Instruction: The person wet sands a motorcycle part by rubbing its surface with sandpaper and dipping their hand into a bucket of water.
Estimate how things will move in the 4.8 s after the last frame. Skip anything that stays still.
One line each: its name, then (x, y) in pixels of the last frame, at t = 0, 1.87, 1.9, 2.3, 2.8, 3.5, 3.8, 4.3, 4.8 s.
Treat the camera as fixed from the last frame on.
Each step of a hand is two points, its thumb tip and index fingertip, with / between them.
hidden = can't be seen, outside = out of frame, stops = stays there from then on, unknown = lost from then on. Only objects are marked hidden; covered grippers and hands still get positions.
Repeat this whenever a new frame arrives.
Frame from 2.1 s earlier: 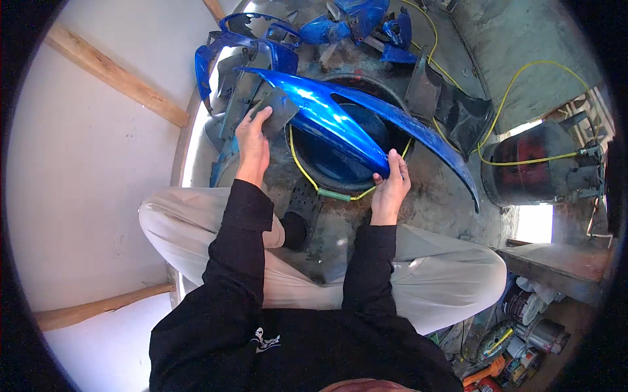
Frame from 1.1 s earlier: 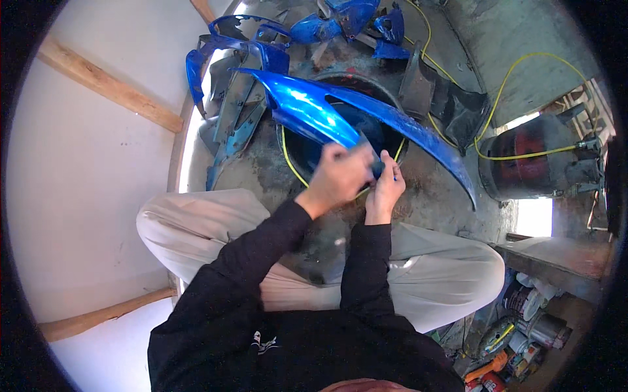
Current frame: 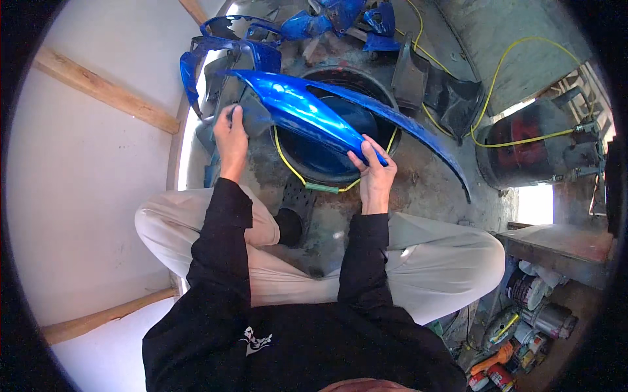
glossy blue forked motorcycle fairing: (312, 108) (325, 97) (325, 97) (330, 95) (336, 93) (340, 93) (337, 93) (340, 92) (342, 89)
dark gray sandpaper piece: (254, 118) hidden hidden hidden hidden (324, 137) (307, 78) (314, 78) (325, 119)
left hand: (238, 104)/(240, 103) (341, 126)/(341, 115) (337, 120)/(338, 111) (341, 119)/(338, 105) (332, 108)/(329, 96) (315, 131)/(328, 126) (297, 76)/(316, 73) (307, 65)/(328, 68) (318, 119)/(326, 121)
right hand: (366, 139)/(363, 133) (381, 141)/(378, 136) (381, 141)/(378, 136) (382, 141)/(380, 136) (384, 141)/(381, 136) (385, 139)/(381, 133) (384, 140)/(381, 134) (386, 142)/(383, 136) (390, 144)/(386, 138)

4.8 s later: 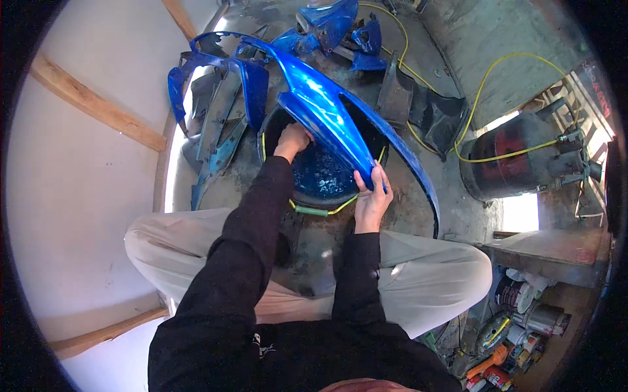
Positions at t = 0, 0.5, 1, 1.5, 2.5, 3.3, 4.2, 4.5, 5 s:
glossy blue forked motorcycle fairing: (332, 112) (333, 112) (330, 113) (331, 118) (332, 118) (332, 118) (313, 124) (313, 129) (318, 133)
dark gray sandpaper piece: (314, 140) (319, 165) (295, 120) (304, 119) hidden hidden hidden hidden hidden
left hand: (305, 139)/(313, 140) (313, 156)/(323, 156) (288, 108)/(305, 108) (298, 110)/(317, 112) (338, 156)/(342, 131) (333, 136)/(337, 112) (306, 147)/(309, 126) (269, 126)/(261, 110) (324, 163)/(320, 134)

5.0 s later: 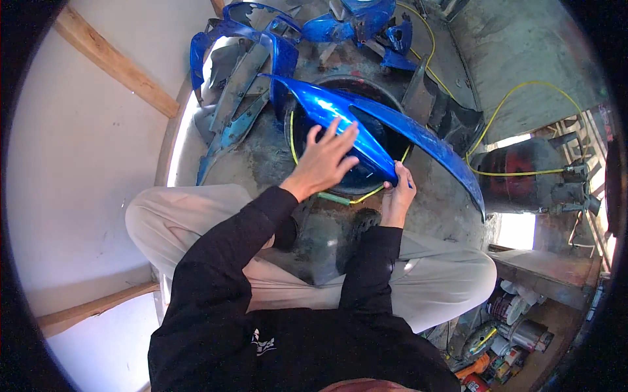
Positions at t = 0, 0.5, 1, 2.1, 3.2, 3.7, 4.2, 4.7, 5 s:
glossy blue forked motorcycle fairing: (345, 122) (345, 122) (366, 111) (358, 112) (351, 102) (346, 102) (346, 104) stops
dark gray sandpaper piece: hidden hidden hidden hidden (331, 152) (321, 79) (349, 115) (338, 84) (332, 77)
left hand: (350, 152)/(350, 123) (345, 143)/(345, 115) (309, 100)/(309, 100) (367, 143)/(365, 132) (320, 148)/(328, 153) (310, 71)/(328, 75) (331, 119)/(347, 110) (327, 90)/(336, 82) (321, 80)/(328, 73)
right hand: (400, 160)/(397, 161) (400, 159)/(397, 160) (418, 162)/(412, 159) (413, 165)/(407, 163) (404, 147)/(400, 143) (397, 149)/(394, 147) (397, 154)/(391, 151) (396, 157)/(390, 155) (395, 158)/(388, 155)

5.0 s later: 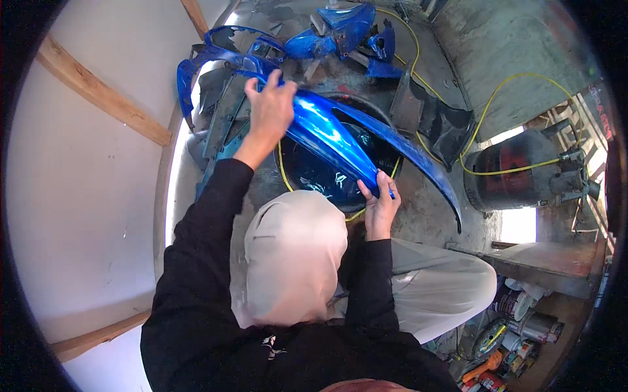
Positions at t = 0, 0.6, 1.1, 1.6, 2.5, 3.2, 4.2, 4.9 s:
glossy blue forked motorcycle fairing: (329, 125) (330, 126) (332, 125) (333, 129) (332, 139) (331, 139) (333, 139) (327, 140)
dark gray sandpaper piece: (315, 97) (304, 88) (297, 81) (337, 121) (333, 130) (345, 133) (330, 126) (311, 116)
left hand: (304, 101)/(310, 93) (299, 99)/(306, 91) (283, 79)/(286, 79) (330, 122)/(329, 117) (325, 137)/(321, 128) (335, 139)/(334, 135) (318, 127)/(320, 124) (304, 123)/(305, 120)
right hand: (384, 171)/(378, 169) (383, 172)/(376, 171) (382, 172)/(375, 171) (388, 166)/(382, 175) (390, 176)/(387, 189) (391, 175)/(387, 186) (394, 167)/(389, 177) (391, 172)/(387, 184)

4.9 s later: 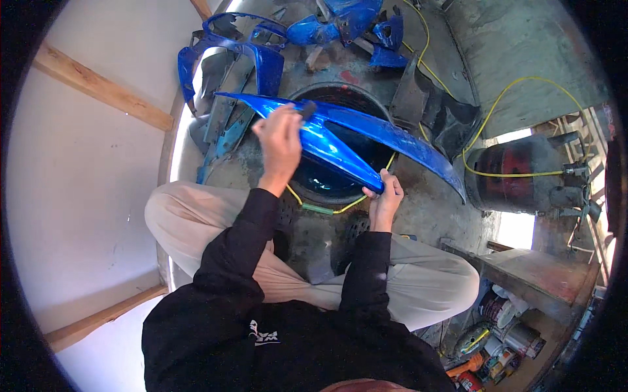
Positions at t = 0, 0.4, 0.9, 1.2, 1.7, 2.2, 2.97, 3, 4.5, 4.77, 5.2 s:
dark gray sandpaper piece: (306, 110) (321, 120) (334, 129) (303, 112) (318, 117) (332, 123) (308, 114) (293, 109) (328, 125) (328, 128) (311, 117)
left hand: (298, 116)/(300, 113) (315, 129)/(315, 124) (315, 131)/(316, 124) (300, 124)/(303, 118) (306, 129)/(309, 121) (316, 129)/(319, 123) (304, 125)/(307, 121) (303, 124)/(306, 121) (312, 129)/(316, 124) (321, 138)/(327, 133) (302, 126)/(305, 119)

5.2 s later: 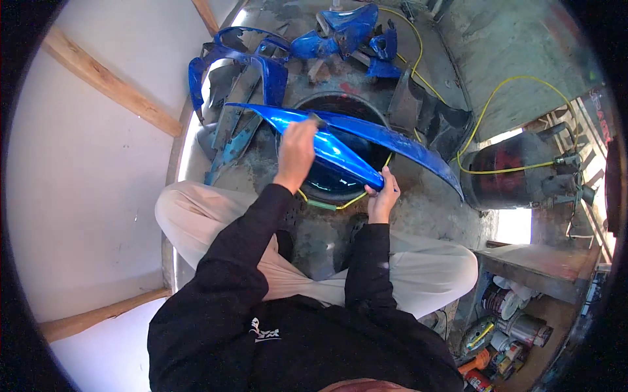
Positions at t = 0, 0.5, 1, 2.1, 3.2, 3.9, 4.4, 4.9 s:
dark gray sandpaper piece: (315, 121) (317, 123) (302, 113) (315, 125) (320, 126) (273, 107) (269, 106) (307, 120)
left hand: (307, 129)/(310, 122) (313, 131)/(317, 124) (303, 119)/(305, 113) (303, 133)/(311, 120) (303, 133)/(310, 119) (285, 124)/(286, 108) (277, 123)/(277, 107) (301, 138)/(307, 123)

